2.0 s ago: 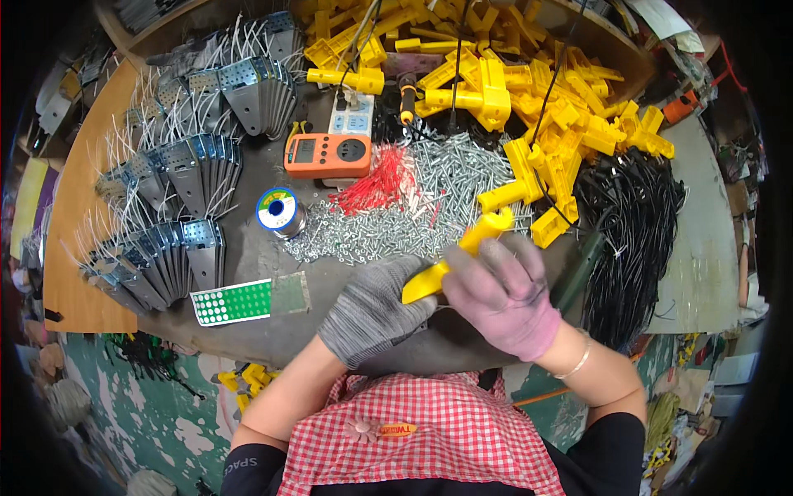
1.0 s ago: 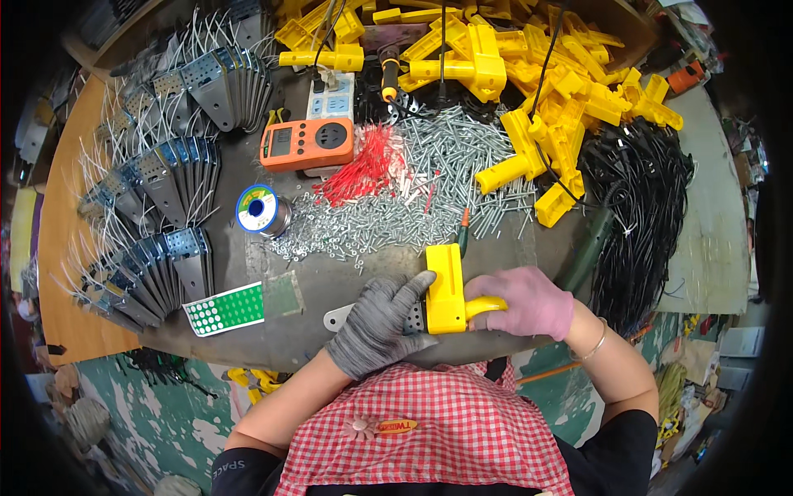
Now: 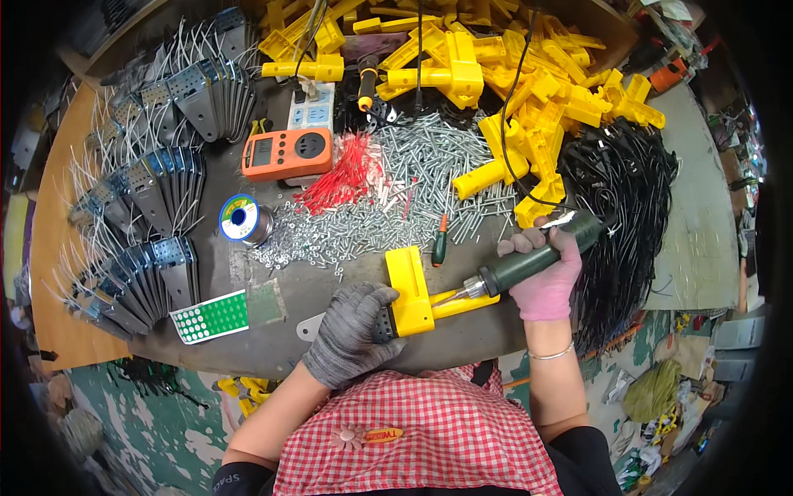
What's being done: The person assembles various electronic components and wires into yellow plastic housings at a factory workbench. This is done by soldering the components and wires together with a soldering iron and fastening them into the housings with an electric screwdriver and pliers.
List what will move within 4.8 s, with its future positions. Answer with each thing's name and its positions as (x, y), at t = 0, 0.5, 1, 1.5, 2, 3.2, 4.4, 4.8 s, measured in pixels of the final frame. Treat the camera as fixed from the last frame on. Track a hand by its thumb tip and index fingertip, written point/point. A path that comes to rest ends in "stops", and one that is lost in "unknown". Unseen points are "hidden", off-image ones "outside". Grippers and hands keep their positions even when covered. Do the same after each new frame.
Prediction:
yellow T-shaped plastic housing: (418, 303) (418, 301) (409, 300) (409, 300) (409, 300) (402, 301) (397, 302) (392, 303)
tapered metal heating plate with white leads: (357, 326) (357, 326) (352, 323) (352, 323) (352, 323) (342, 326) (341, 329) (336, 329)
dark green electric screwdriver: (535, 258) (528, 265) (525, 262) stops
left hand: (398, 340)/(394, 292) (402, 340)/(396, 292) (344, 277)/(340, 274) (346, 274)/(347, 263) (348, 283)/(346, 272) (372, 314)/(371, 304) stops
right hand: (559, 228)/(541, 217) (555, 245)/(541, 228) (555, 244)/(540, 222) (552, 242)/(537, 221) stops

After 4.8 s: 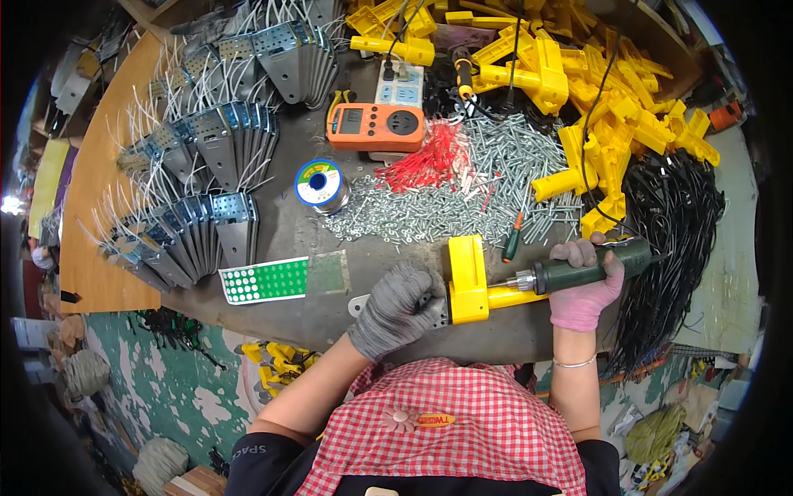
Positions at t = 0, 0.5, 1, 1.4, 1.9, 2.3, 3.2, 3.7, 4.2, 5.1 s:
yellow T-shaped plastic housing: (473, 290) (472, 286) (472, 286) (465, 287) (463, 288) (465, 289) (452, 354) (453, 309) (460, 312) (460, 316)
tapered metal heating plate with white leads: (409, 309) (411, 301) (411, 301) (399, 300) (397, 301) (401, 300) (399, 332) (395, 294) (397, 301) (397, 288)
dark green electric screwdriver: (584, 269) (593, 270) (585, 288) (581, 290) (583, 291) (584, 296) (631, 223) stops
black power cord: hidden hidden hidden hidden hidden hidden hidden (677, 294) (652, 293) (591, 274)
left hand: (439, 302)/(439, 293) (402, 263)/(400, 255) (412, 311)/(414, 302) (426, 324)/(428, 312) (427, 324)/(426, 316) (427, 324)/(430, 318) (400, 353)/(407, 324) (410, 326)/(401, 292) (418, 331)/(416, 297) (478, 297)/(469, 261)
right hand: (612, 257)/(601, 241) (626, 261)/(615, 240) (615, 282)/(602, 258) (610, 284)/(598, 263) (611, 285)/(599, 266) (612, 288)/(600, 267) (450, 263)/(445, 249) (688, 275)/(691, 282) (689, 260)/(686, 247) (485, 279)/(474, 281)

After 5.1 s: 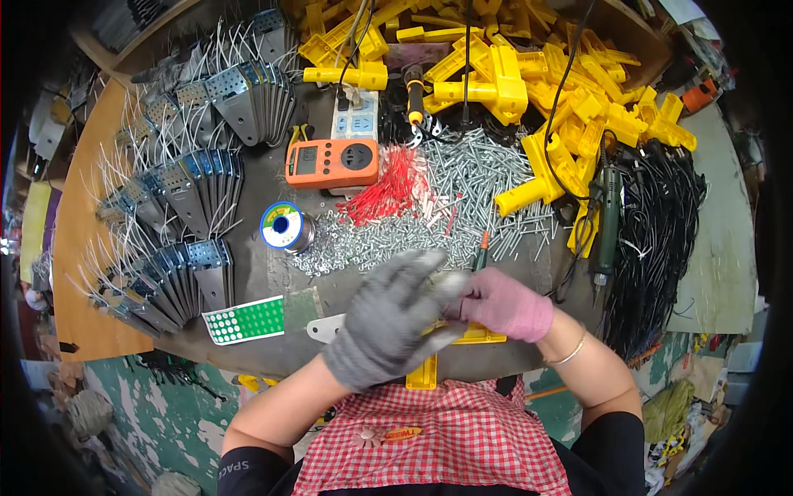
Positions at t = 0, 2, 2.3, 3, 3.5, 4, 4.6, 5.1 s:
short white component wire: hidden hidden hidden hidden hidden (441, 274) (449, 283) (458, 299)
left hand: (447, 322)/(433, 289) (430, 314)/(434, 296) (431, 318)/(435, 301) (438, 325)/(443, 304) (434, 213)/(416, 215) (433, 292)/(436, 273) (437, 292)/(440, 273) (436, 312)/(446, 297)
right hand: (453, 303)/(444, 305) (456, 308)/(459, 310) (451, 310)/(453, 314) (458, 303)/(459, 300) (473, 268)/(470, 278) (452, 275)/(450, 274) (456, 290)/(455, 291) (465, 310)/(457, 303)

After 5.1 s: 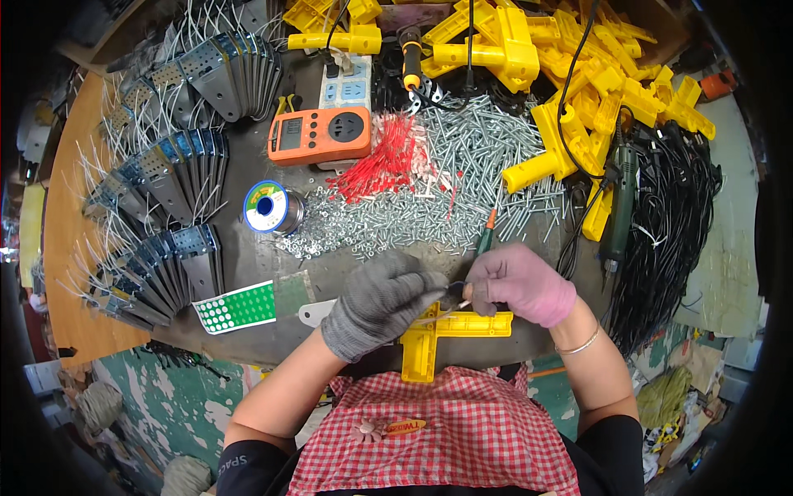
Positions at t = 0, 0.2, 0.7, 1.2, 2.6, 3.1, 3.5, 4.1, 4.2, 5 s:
short red component wire: hidden hidden hidden hidden (435, 208) (442, 241) (442, 259) (463, 263) (438, 283) hidden
left hand: (435, 298)/(445, 282) (435, 296)/(448, 280) (443, 302)/(453, 277) (421, 290)/(435, 263) (425, 220)/(422, 210) (421, 258)/(421, 245) (424, 261)/(425, 255) (383, 300)/(381, 279) (406, 304)/(402, 276) (422, 287)/(418, 277)
right hand: (467, 297)/(457, 288) (474, 285)/(474, 296) (465, 282)/(461, 271) (453, 293)/(455, 280) (456, 247)/(451, 237) (442, 246)/(445, 243) (451, 261)/(450, 260) (456, 286)/(465, 278) (442, 288)/(448, 273) (450, 264)/(447, 255)

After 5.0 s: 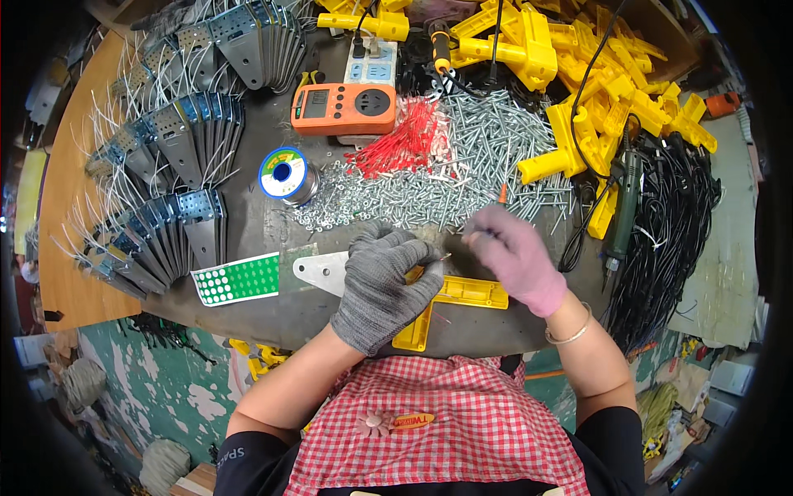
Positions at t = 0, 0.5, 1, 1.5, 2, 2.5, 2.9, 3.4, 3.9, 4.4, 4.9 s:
left hand: (437, 266)/(435, 256) (438, 275)/(435, 266) (431, 264)/(432, 256) (438, 282)/(436, 265) (429, 275)/(423, 264) (426, 274)/(422, 265) (428, 283)/(430, 257) (412, 303)/(434, 291) (413, 301)/(432, 293) (425, 308)/(438, 291) (432, 306)/(430, 294)
right hand: (467, 245)/(463, 238) (479, 255)/(469, 245) (456, 262)/(454, 258) (457, 276)/(451, 259) (449, 268)/(446, 262) (446, 268)/(446, 271) (450, 257)/(451, 253) (446, 251)/(449, 247) (449, 249)/(449, 243) (455, 307)/(459, 294) (462, 296)/(462, 288)

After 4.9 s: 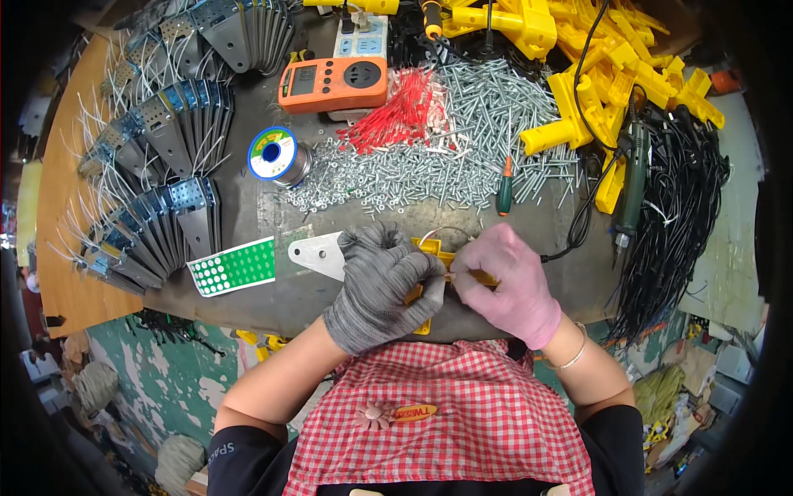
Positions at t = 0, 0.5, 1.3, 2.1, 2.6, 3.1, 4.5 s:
yellow T-shaped plastic housing: (440, 265) (440, 265) (431, 274) (426, 282) (432, 290) (432, 290) (443, 288)
black power cord: (577, 233) (577, 230) (578, 236) (575, 233) (553, 274) stops
black and yellow soldering iron: (432, 20) (432, 20) (432, 20) (432, 20) (426, 17) (534, 75) (486, 163)
left hand: (434, 286)/(431, 274) (434, 283)/(434, 268) (435, 291)/(437, 282) (439, 290)/(439, 272) (411, 248)/(411, 238) (415, 284)/(416, 274) (428, 306)/(428, 294)
right hand: (465, 275)/(465, 266) (462, 281)/(466, 278) (461, 282)/(469, 280) (469, 280)/(468, 266) (413, 48)/(436, 27) (514, 54)/(522, 68) (474, 154)/(476, 166)

